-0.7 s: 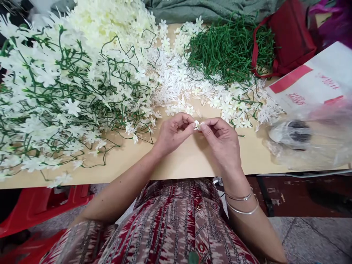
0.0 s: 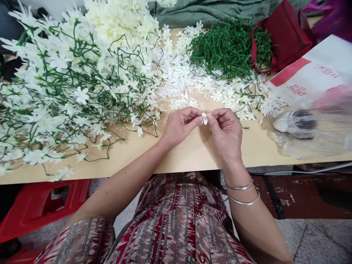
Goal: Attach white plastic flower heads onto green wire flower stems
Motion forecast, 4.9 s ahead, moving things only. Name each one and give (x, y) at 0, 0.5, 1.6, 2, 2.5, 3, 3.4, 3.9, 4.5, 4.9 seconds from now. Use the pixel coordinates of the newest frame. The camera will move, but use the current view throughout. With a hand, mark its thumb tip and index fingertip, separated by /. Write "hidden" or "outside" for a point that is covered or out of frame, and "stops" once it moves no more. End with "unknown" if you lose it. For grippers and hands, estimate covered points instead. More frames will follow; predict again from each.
small white plastic flower head: (205, 118) (205, 117) (206, 112) (206, 113) (204, 113) (202, 114) (199, 114) (199, 110) (192, 102) (193, 103)
thin white plastic stamen: hidden hidden hidden hidden hidden hidden hidden (229, 109) (208, 97) (197, 100)
left hand: (204, 118)/(203, 118) (203, 119)/(202, 120) (202, 115)/(204, 121) (201, 119)/(207, 122) (200, 119)/(204, 122) (200, 117)/(198, 121) (200, 113)/(200, 117) (201, 110)/(196, 115) (192, 99)/(191, 106) (192, 101)/(192, 107)
right hand: (208, 116)/(209, 117) (208, 115)/(210, 117) (204, 119)/(202, 116) (204, 121)/(201, 117) (204, 120)/(201, 117) (206, 120)/(203, 114) (206, 120)/(207, 115) (233, 113)/(227, 112) (208, 98)/(211, 97) (196, 105)/(198, 105)

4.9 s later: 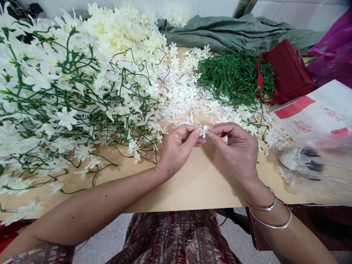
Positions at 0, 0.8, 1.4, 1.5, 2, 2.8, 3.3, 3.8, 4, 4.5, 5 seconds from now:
small white plastic flower head: (204, 131) (204, 133) (205, 133) (205, 133) (207, 131) (207, 132) (212, 135) (211, 135) (210, 133) (208, 132) (206, 130)
left hand: (205, 131)/(202, 135) (205, 132)/(203, 135) (206, 133)/(203, 136) (207, 134)/(204, 137) (208, 137)/(205, 134) (207, 134)/(206, 134) (211, 139)/(208, 138) (214, 140)/(214, 134) (213, 138)/(211, 137) (210, 137)/(211, 137) (206, 133)/(203, 123)
right hand: (208, 133)/(210, 134) (209, 138)/(208, 144) (207, 136)/(211, 138) (208, 135)/(213, 128) (210, 135)/(212, 137) (209, 134)/(208, 134) (213, 138)/(212, 142) (213, 136)/(215, 138) (213, 135)/(213, 137) (214, 135)/(212, 135) (208, 134)/(208, 135)

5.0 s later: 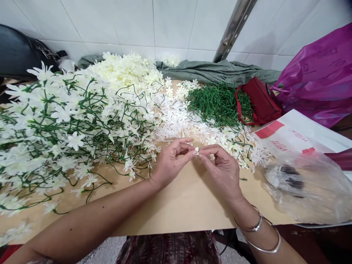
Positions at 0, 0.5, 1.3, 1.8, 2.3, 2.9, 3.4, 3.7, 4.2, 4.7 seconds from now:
small white plastic flower head: (196, 150) (189, 145) (195, 147) (200, 150) (202, 152) (205, 147) (212, 146) (214, 144) (216, 146) (219, 148)
green wire flower stem: hidden hidden hidden hidden hidden hidden hidden hidden (198, 108) (190, 175)
left hand: (196, 153)/(194, 143) (190, 145)/(184, 147) (195, 146)/(195, 147) (199, 151)/(200, 152) (200, 153)/(200, 154) (196, 152)/(194, 150) (199, 143)/(203, 137) (192, 120)/(195, 121) (195, 108)/(198, 109) (203, 159)/(200, 157)
right hand: (199, 154)/(199, 155) (201, 154)/(202, 157) (204, 154)/(213, 152) (200, 151)/(208, 154) (201, 151)/(201, 149) (205, 149)/(207, 151) (213, 148)/(217, 151) (215, 144)/(217, 149) (217, 147)/(220, 149) (217, 146)/(222, 150)

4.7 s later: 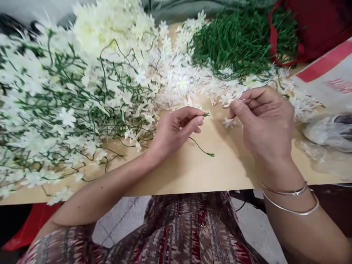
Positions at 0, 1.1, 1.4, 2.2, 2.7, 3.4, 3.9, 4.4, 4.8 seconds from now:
small white plastic flower head: (231, 103) (206, 125) (205, 126) (204, 128) (206, 127) (209, 127) (207, 139) stops
green wire flower stem: (195, 142) (190, 147) (189, 150) (189, 151) (192, 151) (194, 149) (184, 151) stops
thin white plastic stamen: hidden hidden hidden hidden hidden (214, 124) (215, 139) stops
thin white plastic stamen: hidden hidden hidden hidden hidden hidden (214, 106) (209, 117) (213, 112)
left hand: (209, 120)/(206, 120) (207, 126)/(206, 131) (206, 128)/(204, 134) (205, 127)/(206, 134) (207, 127)/(207, 132) (203, 133)/(207, 128) (198, 126)/(203, 121) unknown
right hand: (229, 102)/(235, 106) (206, 125)/(211, 126) (202, 127)/(212, 128) (201, 129)/(212, 129) (205, 127)/(213, 126) (231, 106)/(229, 107) (220, 111)/(213, 109) (213, 116)/(211, 119) (213, 115)/(219, 114)

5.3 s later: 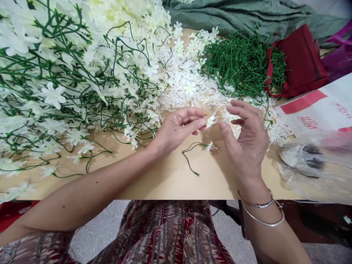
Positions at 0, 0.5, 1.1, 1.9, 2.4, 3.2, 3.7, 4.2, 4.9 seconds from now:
left hand: (207, 122)/(207, 118) (212, 126)/(212, 126) (216, 126)/(207, 130) (211, 131)/(214, 130) (211, 129)/(210, 130) (208, 129)/(209, 131) (205, 131)/(212, 127) (210, 131)/(211, 131) (215, 128)/(209, 130)
right hand: (220, 124)/(224, 113) (215, 126)/(216, 130) (212, 127)/(209, 127) (212, 128)/(207, 128) (211, 128)/(207, 130) stops

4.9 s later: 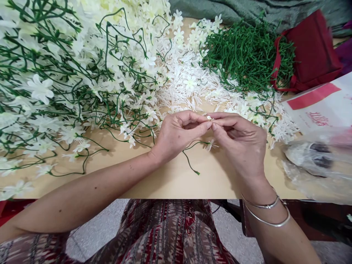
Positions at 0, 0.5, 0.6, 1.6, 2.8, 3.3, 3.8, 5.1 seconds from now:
left hand: (217, 125)/(210, 127) (215, 125)/(209, 124) (215, 124)/(209, 125) (207, 129)/(213, 130) (209, 131)/(211, 132) (213, 125)/(210, 124) (210, 123)/(206, 125) (214, 124)/(217, 130)
right hand: (211, 126)/(210, 127) (214, 123)/(212, 122) (214, 123)/(212, 122) (211, 126)/(210, 128) (211, 127)/(210, 129) (212, 126)/(217, 124) (214, 124)/(214, 124) (212, 125)/(210, 124)

